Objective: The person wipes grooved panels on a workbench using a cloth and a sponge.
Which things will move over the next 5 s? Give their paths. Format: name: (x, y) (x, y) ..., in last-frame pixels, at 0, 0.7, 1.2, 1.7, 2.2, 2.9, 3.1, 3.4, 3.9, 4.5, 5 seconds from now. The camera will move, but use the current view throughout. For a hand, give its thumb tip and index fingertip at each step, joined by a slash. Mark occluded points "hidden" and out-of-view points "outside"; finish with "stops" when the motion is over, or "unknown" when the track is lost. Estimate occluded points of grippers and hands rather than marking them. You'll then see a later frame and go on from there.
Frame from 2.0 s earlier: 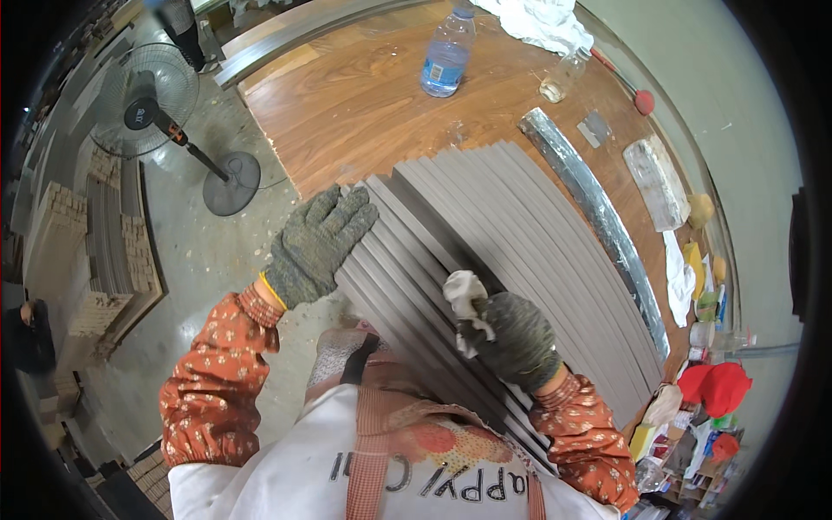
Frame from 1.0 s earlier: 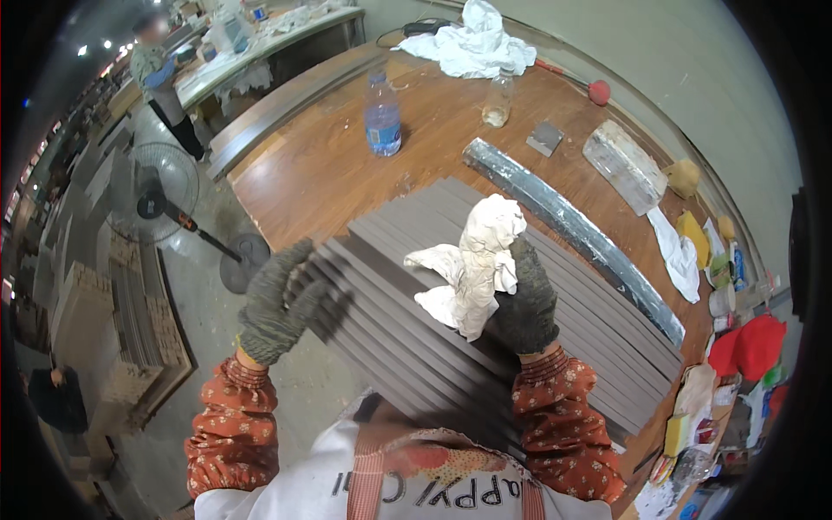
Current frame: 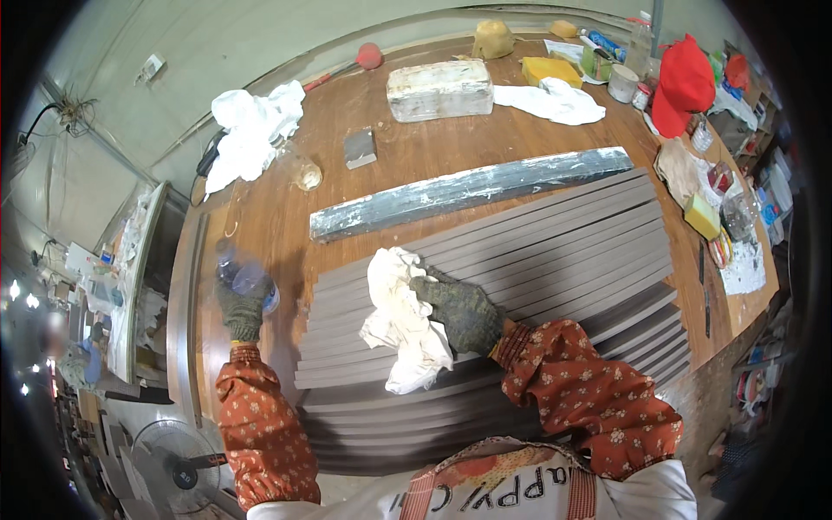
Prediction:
crumpled off-white rag: (406, 318) (407, 321) (409, 324) (410, 326) (399, 350) (337, 386) (333, 422) (338, 424) (366, 421) (317, 421) (316, 424)
clear plastic bottle with blue label: (247, 277) (302, 311) (255, 282) (225, 312) stops
left hand: (267, 280)/(231, 262) (329, 313)/(332, 274) (280, 298)/(244, 272) (234, 308)/(210, 306) (394, 359)/(356, 309) (358, 422)/(325, 399) (341, 447)/(296, 430) (365, 441)/(325, 426) (413, 420)/(390, 400) (361, 433)/(344, 418) (353, 433)/(327, 415)
right hand: (414, 311)/(402, 286) (413, 320)/(394, 298) (425, 336)/(402, 294) (425, 337)/(410, 295) (414, 359)/(394, 332) (347, 407)/(318, 351) (369, 402)/(333, 352) (467, 389)/(440, 362) (511, 405)/(489, 382) stops

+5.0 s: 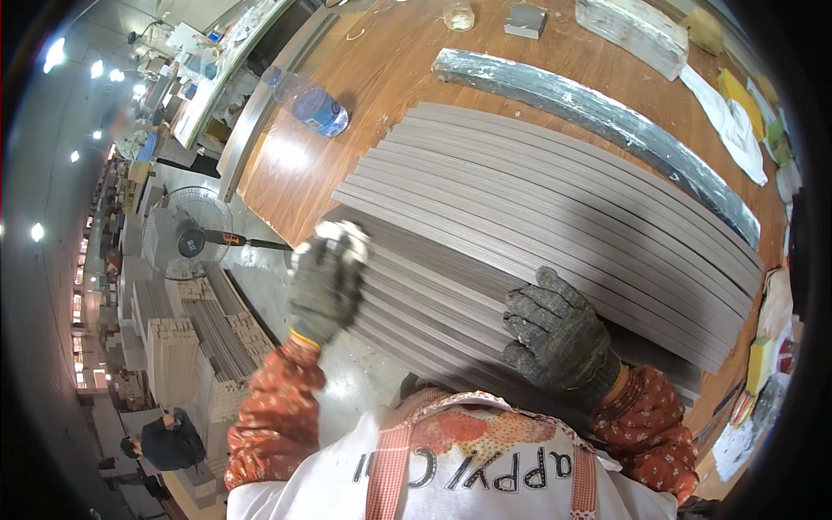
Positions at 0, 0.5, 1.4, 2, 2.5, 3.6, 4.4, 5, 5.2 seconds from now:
crumpled off-white rag: (335, 243) (336, 258) (392, 237) (303, 197) (323, 147) (445, 225) (376, 192) (443, 217) (349, 183)
left hand: (363, 272)/(351, 241) (359, 291)/(345, 260) (404, 278)/(390, 244) (315, 207)/(308, 190) (325, 168)/(317, 144) (464, 257)/(469, 222) (394, 220)/(390, 195) (455, 251)/(459, 226) (355, 198)/(354, 187)
right hand: (515, 351)/(516, 323) (516, 346)/(515, 319) (517, 342)/(518, 317) (516, 344)/(518, 318) (605, 265)/(626, 215) (598, 278)/(620, 231) (593, 279)/(617, 231) stops

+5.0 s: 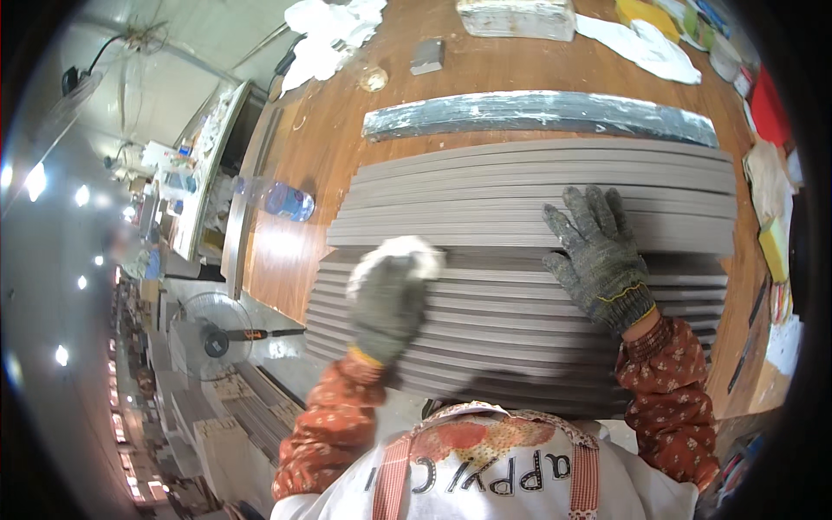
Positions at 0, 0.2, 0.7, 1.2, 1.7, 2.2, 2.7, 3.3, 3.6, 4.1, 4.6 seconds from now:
crumpled off-white rag: (400, 259) (324, 257) (358, 260) (314, 235) (327, 215) (365, 217) (336, 233) (337, 235) (292, 219) (563, 273) (617, 242)
left hand: (421, 283)/(415, 261) (333, 268)/(330, 259) (382, 281)/(373, 260) (311, 252)/(304, 238) (329, 232)/(320, 214) (376, 244)/(367, 220) (354, 250)/(346, 232) (353, 252)/(345, 234) (293, 234)/(288, 225) (451, 254)/(460, 217) (432, 231)/(441, 209)
right hand: (553, 260)/(553, 208) (554, 255)/(553, 207) (551, 258)/(551, 211) (544, 303)/(543, 256) (555, 259)/(572, 201) (550, 297)/(571, 229) (546, 298)/(572, 231) (543, 300)/(567, 233) (537, 295)/(560, 227) (560, 261)/(576, 204) (609, 270)/(629, 245)

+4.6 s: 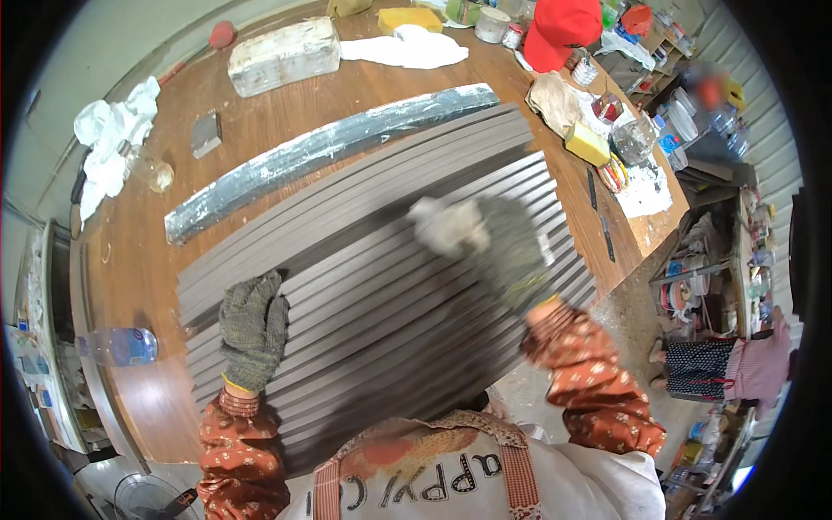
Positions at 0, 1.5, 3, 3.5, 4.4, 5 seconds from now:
crumpled off-white rag: (451, 226) (529, 193) (528, 187) (304, 287) (368, 257) (291, 300)
left hand: (281, 304)/(279, 279) (294, 293)/(286, 270) (239, 307)/(231, 281) (295, 306)/(275, 268) (139, 356)/(120, 353) (119, 329)/(108, 318)
right hand: (457, 252)/(462, 223) (529, 227)/(541, 214) (542, 208)/(539, 183) (328, 274)/(325, 258) (361, 269)/(352, 258) (306, 340)/(281, 302)

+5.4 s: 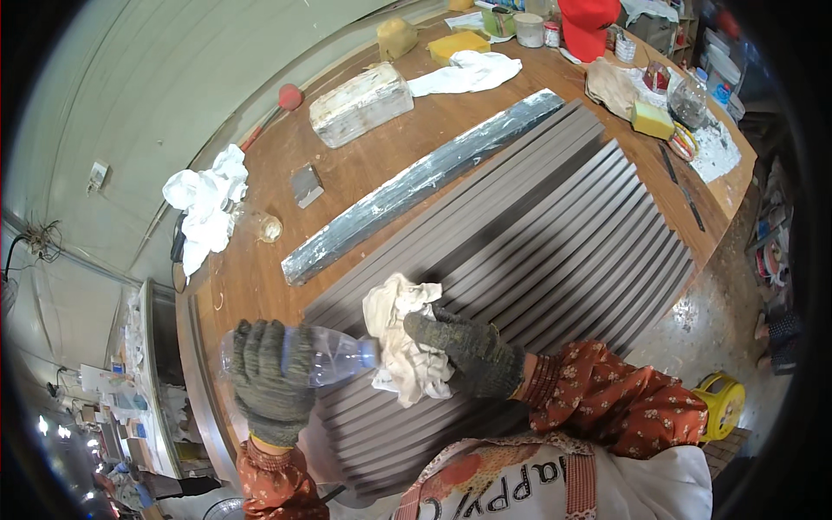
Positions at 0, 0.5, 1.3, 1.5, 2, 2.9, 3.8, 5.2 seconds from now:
crumpled off-white rag: (406, 335) (390, 356) (448, 297) (605, 225) (558, 262) (541, 248) (663, 169) (692, 200)
clear plastic bottle with blue label: (302, 355) (304, 366) (226, 349) (240, 346) stops
left hand: (303, 366)/(300, 327) (312, 381)/(322, 345) (228, 343)/(202, 339) (250, 363)/(237, 361) (444, 291)/(443, 261) (463, 288)/(467, 257) (463, 292)/(469, 263) (460, 284)/(467, 263)
right hand: (415, 346)/(392, 317) (395, 370)/(370, 353) (478, 327)/(438, 323) (624, 224)/(605, 211) (567, 291)/(580, 253) (565, 252)/(565, 230) (668, 181)/(672, 176) (701, 199)/(704, 199)

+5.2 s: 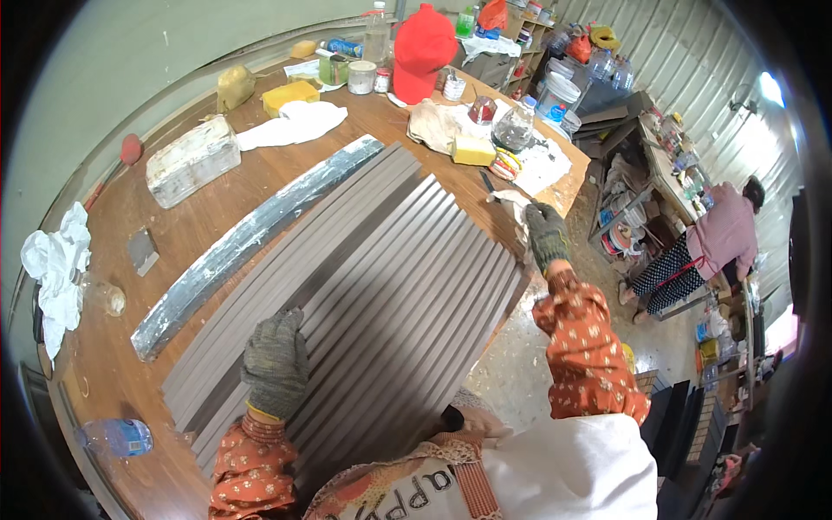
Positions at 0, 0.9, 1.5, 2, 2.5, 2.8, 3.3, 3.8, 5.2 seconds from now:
crumpled off-white rag: (515, 212) (478, 234) (478, 244) (470, 255) (478, 250) (436, 310) (494, 209) (460, 343) (480, 270)
left hand: (295, 337)/(297, 315) (446, 412)/(453, 381) (426, 412)/(436, 391) (421, 404)/(434, 381) (420, 408)/(433, 383) (419, 409)/(436, 384) (417, 424)/(419, 397) (407, 429)/(426, 396) (400, 436)/(416, 405)
right hand: (525, 208)/(528, 208) (499, 251)/(502, 237) (507, 249)/(510, 238) (485, 281)/(485, 278) (490, 276)/(486, 272) (452, 341)/(442, 332) (523, 218)/(511, 187) (477, 329)/(463, 323) (501, 263)/(480, 248)

